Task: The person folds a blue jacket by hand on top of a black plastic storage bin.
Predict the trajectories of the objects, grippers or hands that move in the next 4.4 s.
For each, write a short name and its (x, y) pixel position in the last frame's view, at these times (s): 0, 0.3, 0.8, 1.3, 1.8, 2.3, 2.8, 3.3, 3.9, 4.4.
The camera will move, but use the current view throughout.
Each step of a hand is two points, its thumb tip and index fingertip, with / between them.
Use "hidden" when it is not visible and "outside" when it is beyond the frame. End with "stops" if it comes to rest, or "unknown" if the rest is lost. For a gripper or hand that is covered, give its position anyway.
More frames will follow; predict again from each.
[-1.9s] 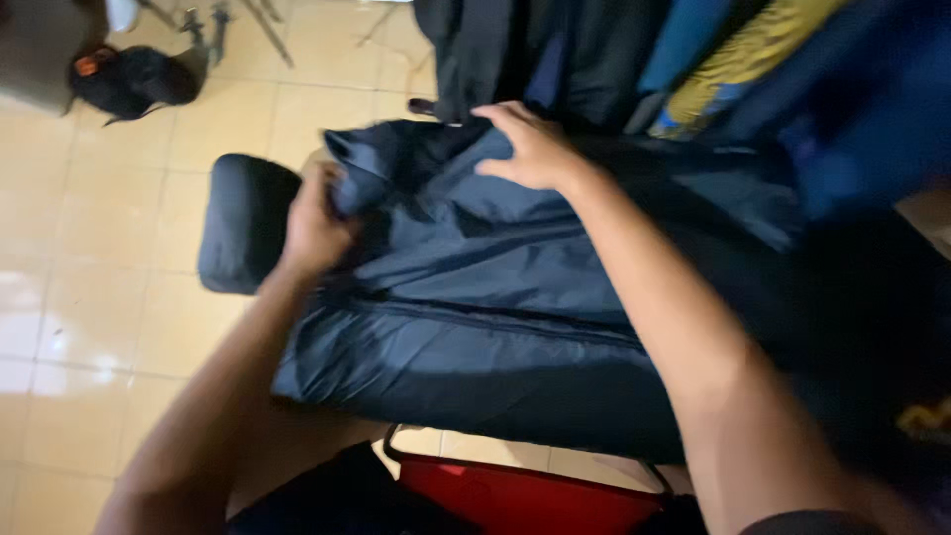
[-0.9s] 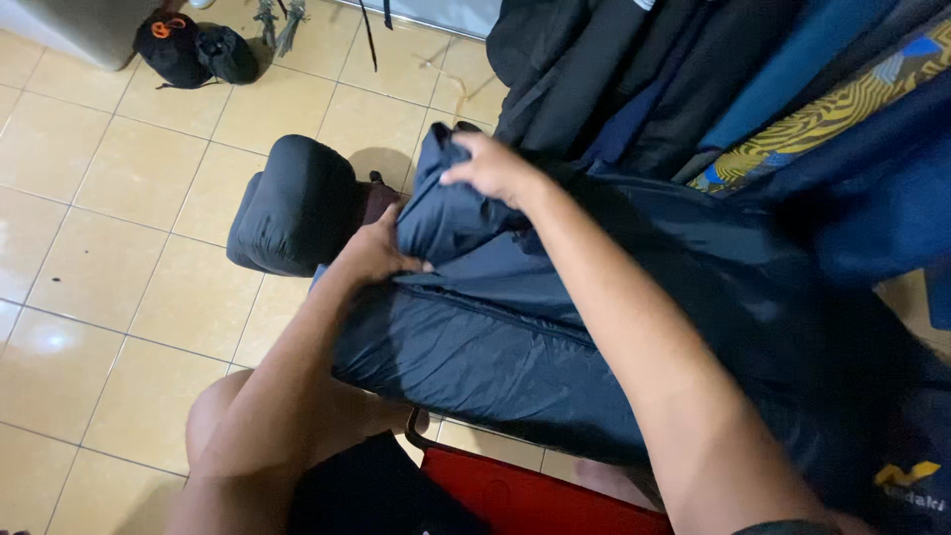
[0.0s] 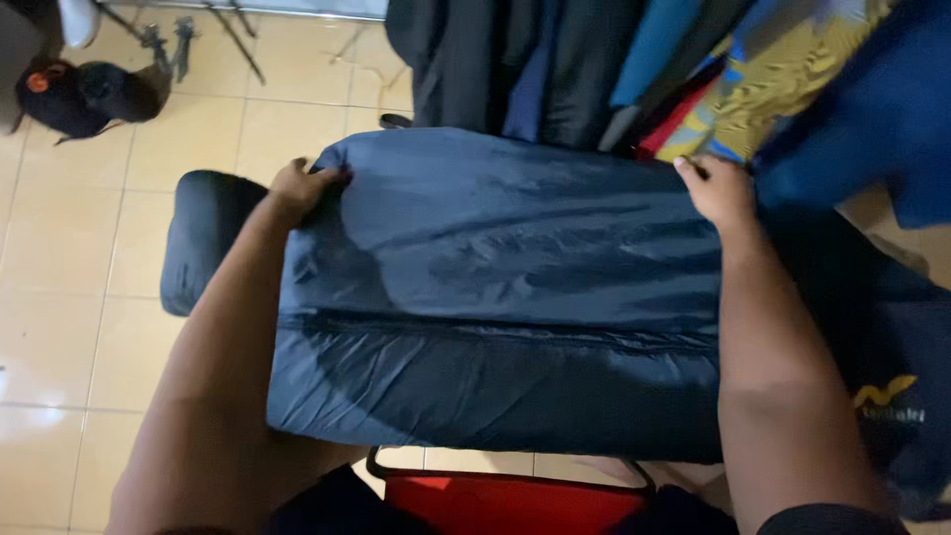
dark blue padded nylon jacket: (513, 297) (525, 289) (517, 288) (563, 296) (558, 289) (541, 317) (539, 319) (535, 297) (540, 323) (529, 334)
left hand: (345, 168)/(310, 156) (330, 169)/(323, 179) (278, 188)/(324, 164) (306, 207)/(306, 185) (296, 157)/(288, 146) (278, 242)/(288, 232) (371, 233)/(386, 198) (417, 196)/(413, 187) (382, 288)/(373, 282) (337, 314)/(345, 297)
right hand: (676, 149)/(684, 179) (724, 175)/(737, 174) (743, 183)/(746, 191) (803, 235)/(808, 176) (817, 212)/(848, 154) (795, 299)/(799, 291) (716, 327)/(723, 259) (700, 263)/(697, 224) (739, 328)/(728, 306) (724, 366)/(712, 348)

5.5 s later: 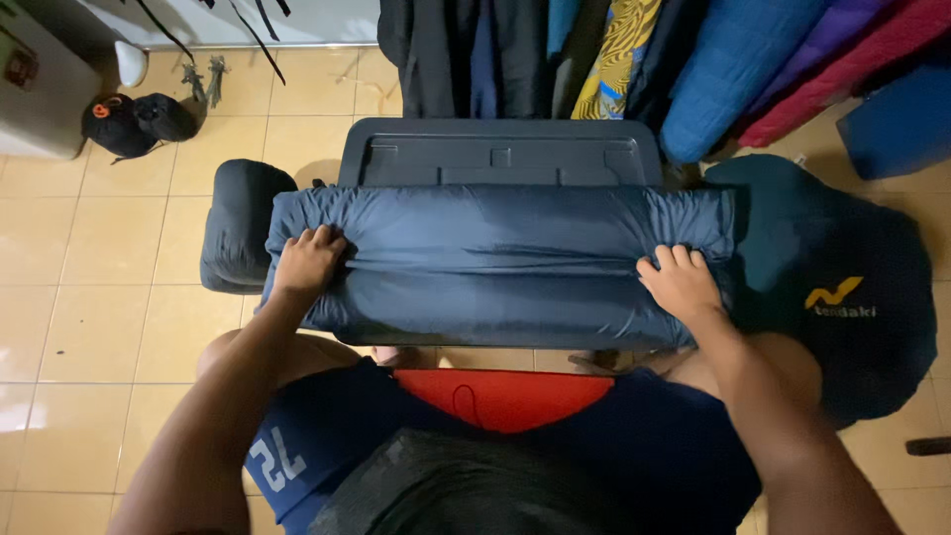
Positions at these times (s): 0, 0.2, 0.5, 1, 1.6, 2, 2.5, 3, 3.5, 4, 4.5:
dark blue padded nylon jacket: (498, 265) (501, 263) (501, 263) (498, 264) (498, 269) (499, 265) (504, 264) (517, 268) (503, 268) (490, 263) (499, 267)
left hand: (336, 255)/(342, 250) (337, 246)/(343, 242) (337, 252)/(340, 249) (464, 217)/(449, 195) (498, 301)/(488, 245) (491, 275)/(491, 243) (430, 255)/(435, 223) (379, 233)/(348, 204) (427, 242)/(425, 209) (431, 237)/(407, 203) (421, 241)/(397, 205)
right hand: (639, 275)/(650, 263) (635, 262)/(645, 253) (643, 270)/(649, 259) (639, 284)/(645, 276) (643, 280)/(649, 277) (516, 268)/(534, 257) (475, 264)/(487, 227) (478, 265)/(488, 228) (481, 264)/(494, 227) (615, 237)/(642, 212) (633, 240)/(661, 214)

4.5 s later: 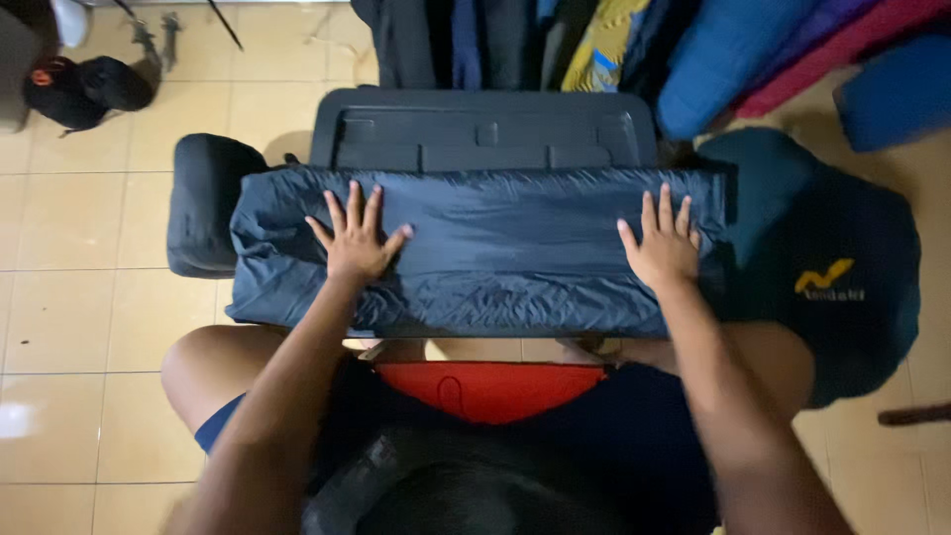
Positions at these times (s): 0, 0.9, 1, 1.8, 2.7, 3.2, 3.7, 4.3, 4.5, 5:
dark blue padded nylon jacket: (483, 253) (487, 235) (490, 234) (474, 191) (490, 201) (479, 202) (470, 198) (475, 200) (468, 198) (465, 200)
left hand: (398, 226)/(370, 187) (387, 291)/(401, 231) (363, 291)/(397, 229) (381, 176)/(379, 126) (653, 338)/(673, 321) (593, 280)/(595, 274) (664, 381)/(616, 262) (566, 280)/(550, 286) (564, 279)/(551, 288) (550, 289)/(542, 284)
right hand: (623, 221)/(653, 193) (623, 323)/(613, 248) (636, 321)/(612, 250) (615, 273)/(618, 240) (683, 298)/(652, 271) (654, 339)/(637, 267) (630, 281)/(606, 271) (633, 316)/(623, 276) (623, 313)/(594, 266) (613, 310)/(578, 274)

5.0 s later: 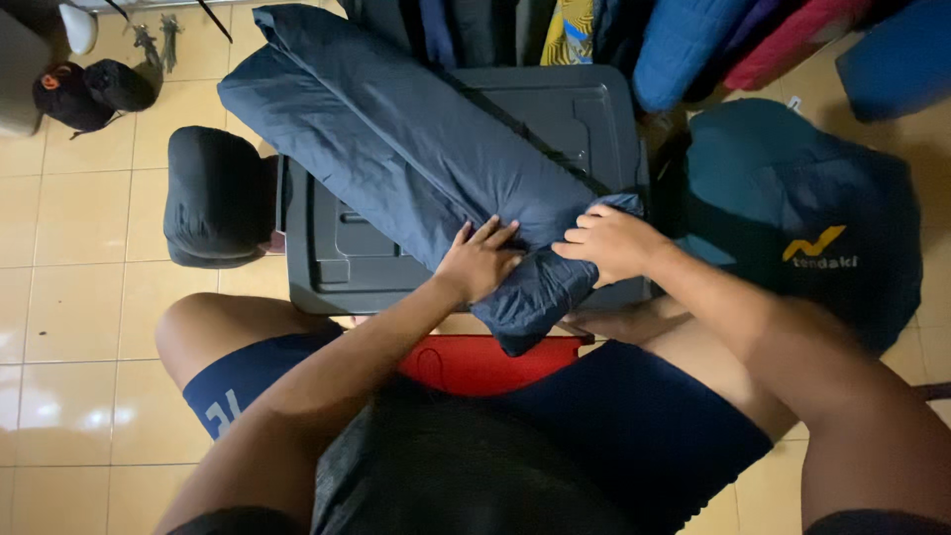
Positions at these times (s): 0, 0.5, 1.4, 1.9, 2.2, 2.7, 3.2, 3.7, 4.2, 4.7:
dark blue padded nylon jacket: (438, 175) (434, 172) (423, 173) (423, 175) (430, 172) (437, 166) (458, 169) (460, 177) (455, 171) (449, 166)
left hand: (520, 260)/(516, 257) (554, 340)/(518, 273) (506, 297)/(494, 283) (462, 257)/(479, 253) (495, 345)/(466, 260) (451, 310)/(453, 257) (492, 135)/(417, 118) (459, 176)/(457, 161) (439, 262)/(413, 205) (415, 305)/(416, 250)
right hand: (590, 284)/(555, 248) (580, 280)/(542, 259) (567, 278)/(527, 242) (553, 287)/(518, 248) (538, 284)/(507, 245) (501, 306)/(472, 244) (491, 308)/(463, 251) (463, 311)/(445, 263) (462, 288)/(458, 271) (472, 319)/(450, 244)

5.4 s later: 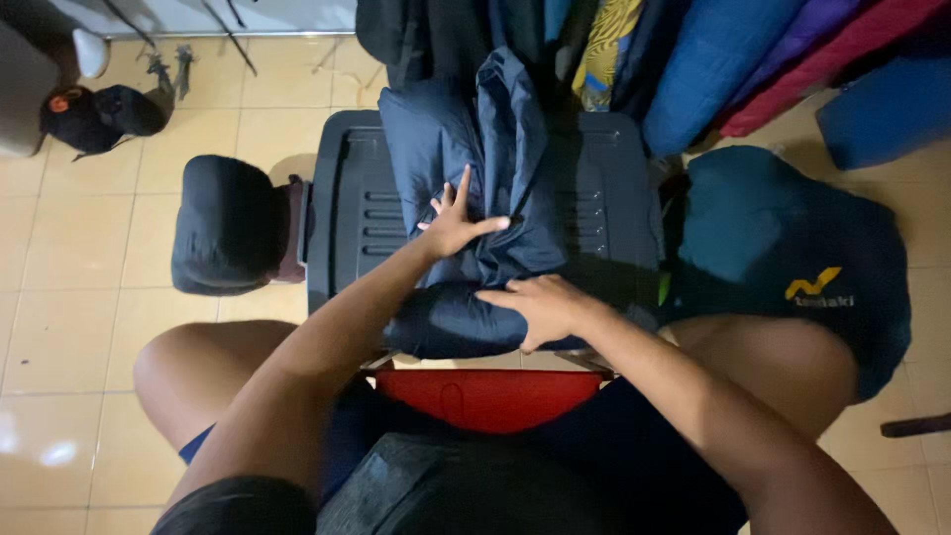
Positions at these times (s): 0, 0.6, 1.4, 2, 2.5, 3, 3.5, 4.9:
dark blue padded nylon jacket: (483, 220) (495, 225) (495, 240) (497, 240) (477, 254) (476, 251) (479, 258) (481, 241)
left hand: (512, 227)/(475, 166) (475, 214)/(472, 177) (482, 346)/(481, 278) (513, 136)/(505, 87) (419, 178)/(420, 167) (445, 180)/(414, 166) (444, 167)/(432, 153) (441, 359)/(449, 263)
right hand: (521, 348)/(475, 290) (517, 326)/(482, 279) (506, 368)/(481, 290) (497, 365)/(475, 286) (505, 363)/(470, 298) (507, 366)/(470, 298) (487, 367)/(452, 301) (465, 320)/(451, 271)

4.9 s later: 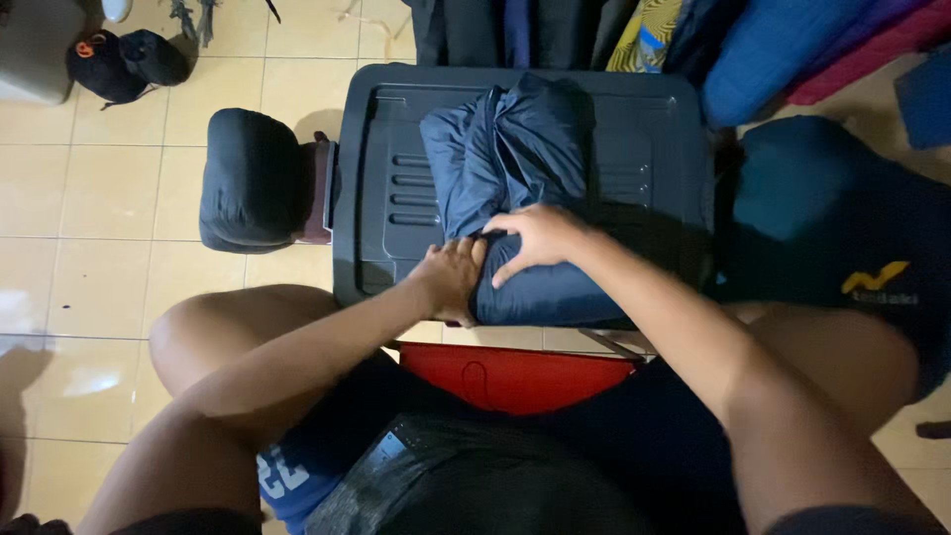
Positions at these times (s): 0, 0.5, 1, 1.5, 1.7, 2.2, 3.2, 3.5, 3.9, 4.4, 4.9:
dark blue padded nylon jacket: (520, 215) (527, 244) (528, 239) (524, 244) (522, 251) (529, 242) (535, 268) (536, 271) (539, 276) (527, 272) (533, 270)
left hand: (471, 335)/(484, 236) (480, 327)/(482, 252) (579, 206)/(512, 196) (517, 209)/(501, 209) (512, 219)/(506, 215) (491, 320)/(494, 225) (495, 287)/(489, 246) (491, 289)/(488, 248) (576, 187)/(527, 178) (537, 192)/(533, 199) (544, 218)/(518, 188)
right hand: (499, 299)/(486, 245) (553, 333)/(533, 249) (549, 330)/(526, 255) (550, 330)/(526, 263) (554, 317)/(520, 261) (548, 289)/(518, 237) (587, 325)/(554, 248) (552, 350)/(530, 252) (551, 349)/(528, 259) (542, 337)/(515, 255) (550, 297)/(516, 231)

